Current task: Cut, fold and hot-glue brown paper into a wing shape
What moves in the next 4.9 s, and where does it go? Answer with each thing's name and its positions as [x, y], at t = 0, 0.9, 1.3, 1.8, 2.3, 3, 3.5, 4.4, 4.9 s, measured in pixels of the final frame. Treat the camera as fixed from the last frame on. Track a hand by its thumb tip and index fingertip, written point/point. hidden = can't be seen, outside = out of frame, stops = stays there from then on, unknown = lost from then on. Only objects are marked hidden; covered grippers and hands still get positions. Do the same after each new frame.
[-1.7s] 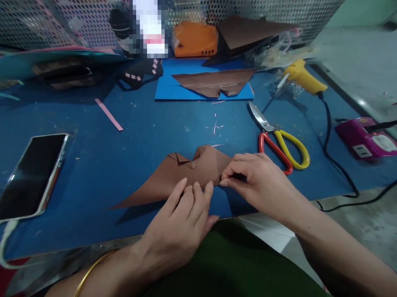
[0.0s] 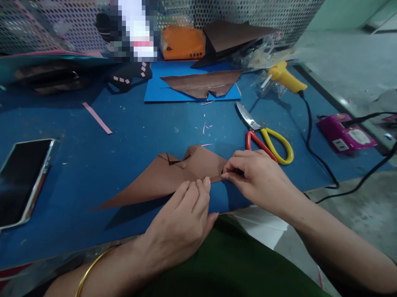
left hand: [214, 211]/[211, 181] [226, 210]/[227, 177] [226, 209]/[227, 177] [228, 206]/[230, 175] [228, 206]/[229, 175] [229, 205]/[227, 175] [218, 214]/[209, 182] [165, 193]/[169, 198] [166, 187]/[163, 200]
right hand: [226, 171]/[226, 179] [233, 169]/[235, 175] [243, 166]/[245, 172] [243, 166]/[248, 171] [251, 172]/[245, 161] [242, 195]/[239, 170] [221, 202]/[219, 176] [194, 215]/[182, 188] [192, 217]/[182, 189]

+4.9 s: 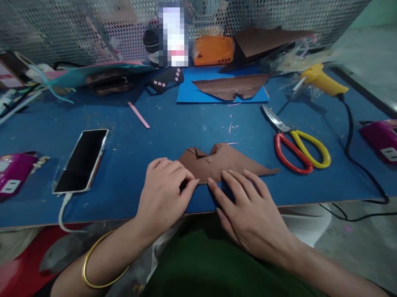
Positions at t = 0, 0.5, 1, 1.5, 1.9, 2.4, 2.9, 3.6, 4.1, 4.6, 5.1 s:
left hand: [196, 175]/[192, 187] [193, 178]/[187, 188] [186, 177]/[182, 188] [185, 177]/[180, 188] [186, 179]/[177, 189] [173, 181]/[167, 189] [173, 181]/[167, 191] [167, 182]/[161, 191] [163, 183]/[157, 193] [159, 185]/[153, 197] [159, 184]/[151, 195]
right hand: [218, 206]/[209, 180] [208, 211]/[200, 183] [208, 210]/[195, 182] [209, 211]/[195, 183] [204, 213]/[191, 184] [198, 212]/[189, 184] [194, 214]/[182, 187] [186, 215]/[177, 185] [186, 214]/[175, 186] [184, 216]/[170, 189] [178, 217]/[167, 188]

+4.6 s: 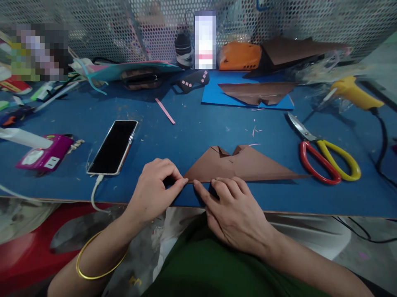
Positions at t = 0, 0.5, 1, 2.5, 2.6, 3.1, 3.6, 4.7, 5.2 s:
left hand: [185, 175]/[178, 186] [184, 175]/[175, 184] [168, 178]/[169, 177] [238, 206]/[236, 178] [236, 205]/[234, 178] [216, 199]/[220, 177] [181, 201]/[188, 177] [242, 210]/[240, 181] [240, 208]/[239, 181]
right hand: [207, 208]/[194, 181] [201, 208]/[192, 179] [201, 209]/[191, 180] [246, 209]/[237, 183] [243, 207]/[235, 181] [285, 196]/[278, 175] [291, 197]/[287, 175] [292, 202]/[294, 180] [248, 208]/[247, 180]

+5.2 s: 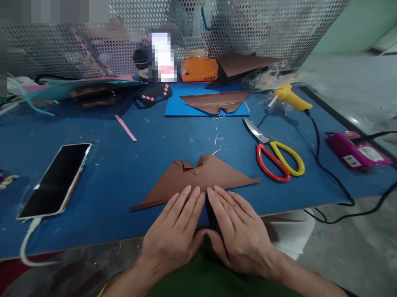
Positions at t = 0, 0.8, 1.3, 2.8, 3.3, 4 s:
left hand: [205, 226]/[203, 197] [213, 225]/[207, 194] [192, 228]/[190, 200] [213, 236]/[203, 200] [206, 230]/[201, 199] [155, 236]/[153, 209]
right hand: [211, 226]/[210, 195] [233, 215]/[234, 185] [229, 218]/[225, 191] [244, 214]/[249, 188] [220, 219]/[218, 192] [250, 208]/[249, 185]

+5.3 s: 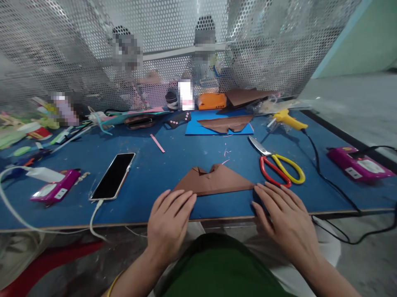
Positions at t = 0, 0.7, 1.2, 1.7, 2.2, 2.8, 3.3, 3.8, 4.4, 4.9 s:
left hand: [187, 205]/[198, 196] [200, 196]/[206, 190] [202, 195]/[205, 190] [203, 188]/[205, 190] [201, 185]/[199, 193] [202, 183]/[198, 191] [202, 184]/[198, 190] [204, 183]/[205, 187] [221, 202]/[219, 183] [221, 204]/[222, 184]
right hand: [255, 203]/[254, 188] [226, 193]/[219, 189] [219, 188]/[213, 191] [218, 183]/[214, 188] [218, 182]/[218, 189] [220, 183]/[219, 187] [221, 183]/[220, 185] [223, 182]/[220, 186] [237, 176]/[232, 179] [231, 178]/[228, 185]

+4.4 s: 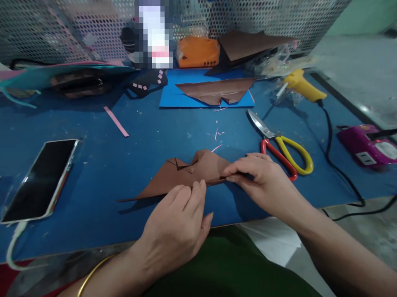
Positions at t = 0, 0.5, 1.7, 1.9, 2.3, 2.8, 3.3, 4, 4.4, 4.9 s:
left hand: [210, 211]/[206, 184] [210, 212]/[210, 183] [209, 210]/[212, 181] [210, 211]/[212, 181] [221, 212]/[222, 178] [222, 205]/[222, 177] [225, 208]/[228, 180] [231, 208]/[236, 177] [236, 206]/[237, 176] [234, 209]/[239, 178]
right hand: [232, 172]/[225, 176] [223, 175]/[219, 184] [218, 176]/[223, 176] [224, 175]/[226, 176] [232, 173]/[229, 169] [237, 172]/[235, 169] [240, 173]/[239, 173] [243, 172]/[241, 172] [269, 165]/[267, 165] [253, 170]/[253, 178]

